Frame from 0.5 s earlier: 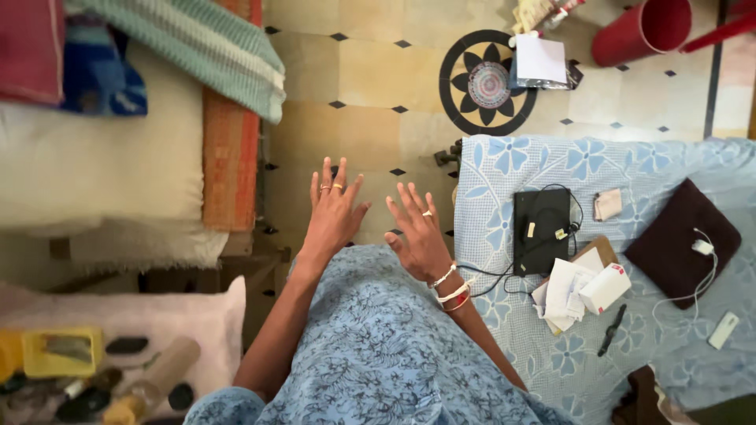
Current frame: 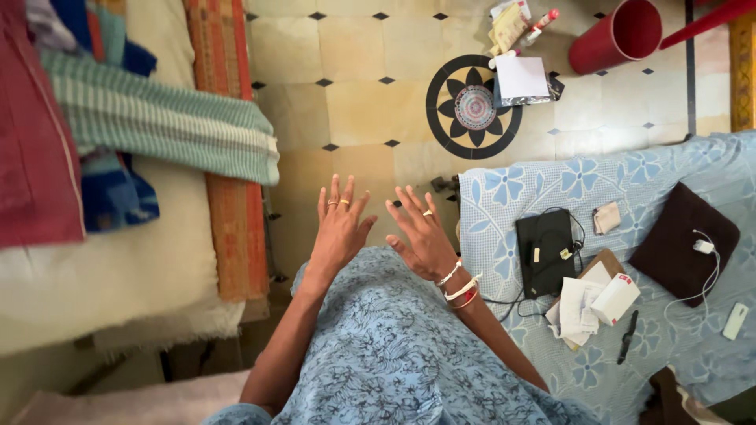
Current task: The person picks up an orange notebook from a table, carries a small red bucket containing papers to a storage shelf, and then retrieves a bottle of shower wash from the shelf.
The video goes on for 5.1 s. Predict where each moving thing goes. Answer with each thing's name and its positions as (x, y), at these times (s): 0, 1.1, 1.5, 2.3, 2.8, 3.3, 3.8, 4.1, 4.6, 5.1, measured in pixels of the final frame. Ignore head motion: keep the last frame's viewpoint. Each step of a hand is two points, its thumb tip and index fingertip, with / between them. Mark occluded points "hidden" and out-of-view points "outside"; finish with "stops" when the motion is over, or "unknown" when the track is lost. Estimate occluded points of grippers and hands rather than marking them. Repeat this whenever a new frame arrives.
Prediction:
left hand: (374, 220)/(367, 194) (449, 109)/(452, 84) (496, 65)/(499, 41) (544, 18)/outside outside outside outside outside outside outside
right hand: (387, 238)/(388, 204) (463, 121)/(473, 95) (526, 88)/(542, 70) (565, 32)/(577, 22) outside outside outside outside outside outside

